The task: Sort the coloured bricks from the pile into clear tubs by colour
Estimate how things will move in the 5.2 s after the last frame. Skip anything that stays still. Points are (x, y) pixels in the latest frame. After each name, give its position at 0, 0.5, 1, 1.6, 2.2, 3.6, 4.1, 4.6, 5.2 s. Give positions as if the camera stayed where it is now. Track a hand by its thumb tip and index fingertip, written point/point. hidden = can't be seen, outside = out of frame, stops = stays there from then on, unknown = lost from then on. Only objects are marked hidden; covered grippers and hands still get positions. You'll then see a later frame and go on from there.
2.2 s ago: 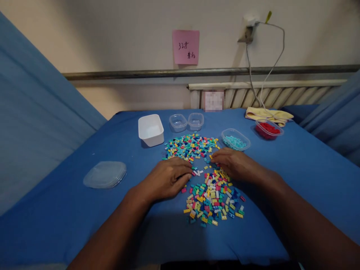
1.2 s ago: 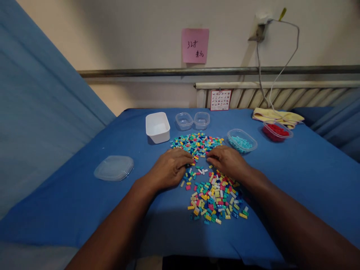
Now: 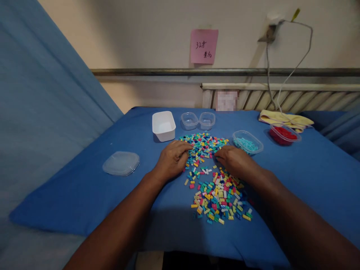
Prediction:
pile of mixed coloured bricks: (214, 178) (214, 178) (212, 175) (202, 164) (200, 174) (202, 163) (203, 176) stops
left hand: (186, 152)/(194, 149) (190, 152)/(193, 145) (216, 200)/(218, 169) (211, 207)/(220, 190) (195, 168)/(200, 154) (194, 193)/(200, 168) (196, 160)/(196, 160) (223, 156)/(224, 156) (180, 135)/(179, 144)
right hand: (219, 158)/(217, 161) (246, 139)/(243, 137) (234, 173)/(225, 155) (204, 194)/(203, 169) (205, 194)/(199, 168) (196, 217)/(187, 181) (225, 162)/(219, 163) (220, 159)/(217, 160) (219, 159)/(217, 162)

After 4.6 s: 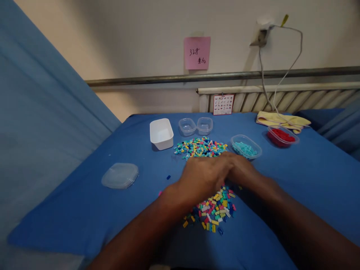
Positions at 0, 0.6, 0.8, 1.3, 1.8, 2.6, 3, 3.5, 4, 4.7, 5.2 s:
left hand: (223, 166)/(223, 165) (178, 144)/(179, 152) (176, 141)/(178, 152) (179, 143)/(179, 154) (179, 143)/(178, 154) (181, 144)/(179, 155) (182, 144)/(179, 155) stops
right hand: (220, 165)/(217, 166) (219, 166)/(217, 169) (220, 167)/(218, 169) (217, 175)/(212, 176) (244, 148)/(239, 141) (209, 163)/(202, 157) (208, 163)/(203, 162) (222, 160)/(214, 158) (223, 161)/(217, 159) (224, 160)/(217, 159) (227, 164)/(222, 165)

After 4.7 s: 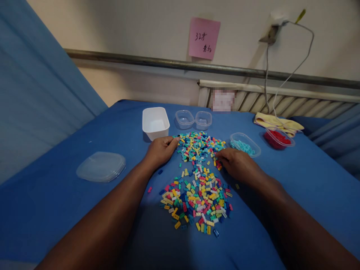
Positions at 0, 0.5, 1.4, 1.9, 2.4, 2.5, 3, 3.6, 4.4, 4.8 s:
right hand: (221, 158)/(214, 157) (224, 162)/(218, 162) (248, 141)/(245, 137) (217, 156)/(211, 155) (215, 154)/(209, 152) (210, 156)/(205, 154) (211, 157)/(212, 163) (238, 141)/(236, 139) (209, 159)/(203, 160) (204, 163)/(197, 165)

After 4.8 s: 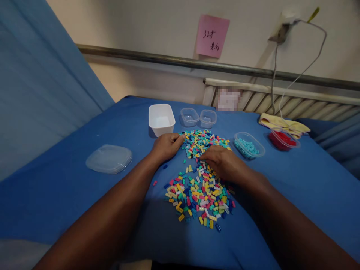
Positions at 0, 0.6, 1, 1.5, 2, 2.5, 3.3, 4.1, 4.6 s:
right hand: (208, 159)/(201, 161) (228, 148)/(222, 145) (249, 138)/(244, 134) (205, 157)/(205, 156) (209, 161)/(206, 160) (208, 160)/(209, 160) (248, 136)/(247, 128) (215, 151)/(215, 153) (218, 151)/(219, 154)

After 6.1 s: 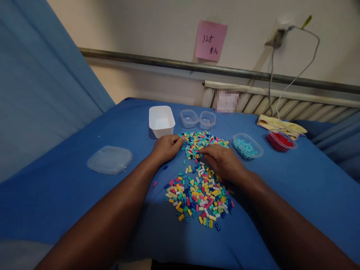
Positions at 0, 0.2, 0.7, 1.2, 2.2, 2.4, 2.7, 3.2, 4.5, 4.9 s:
left hand: (186, 138)/(176, 148) (186, 138)/(176, 149) (186, 138)/(176, 148) (186, 139)/(180, 147) (185, 147)/(188, 148) (185, 151)/(189, 151) (181, 158)/(193, 155) (183, 160)/(188, 158) (183, 157)/(186, 156) (201, 151)/(203, 151)
right hand: (207, 155)/(199, 152) (202, 158)/(195, 155) (199, 158)/(197, 159) (234, 143)/(230, 140) (203, 172)/(196, 168) (204, 168)/(196, 162) (200, 173)/(197, 174) (194, 164)/(190, 162) (197, 160)/(193, 157) (202, 151)/(203, 150)

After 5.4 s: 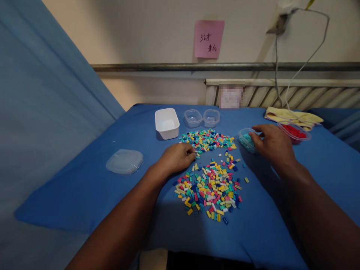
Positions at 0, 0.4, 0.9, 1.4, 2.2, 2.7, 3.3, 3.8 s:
left hand: (195, 156)/(193, 158) (185, 151)/(190, 149) (201, 153)/(202, 150) (207, 150)/(204, 146) (190, 140)/(194, 138) (195, 151)/(204, 150) (185, 141)/(192, 138) (190, 145)/(196, 141)
right hand: (251, 133)/(251, 129) (200, 159)/(198, 160) (206, 154)/(204, 152) (208, 152)/(204, 150) (262, 133)/(258, 130) (232, 142)/(225, 134) (184, 165)/(186, 146) (210, 164)/(210, 147)

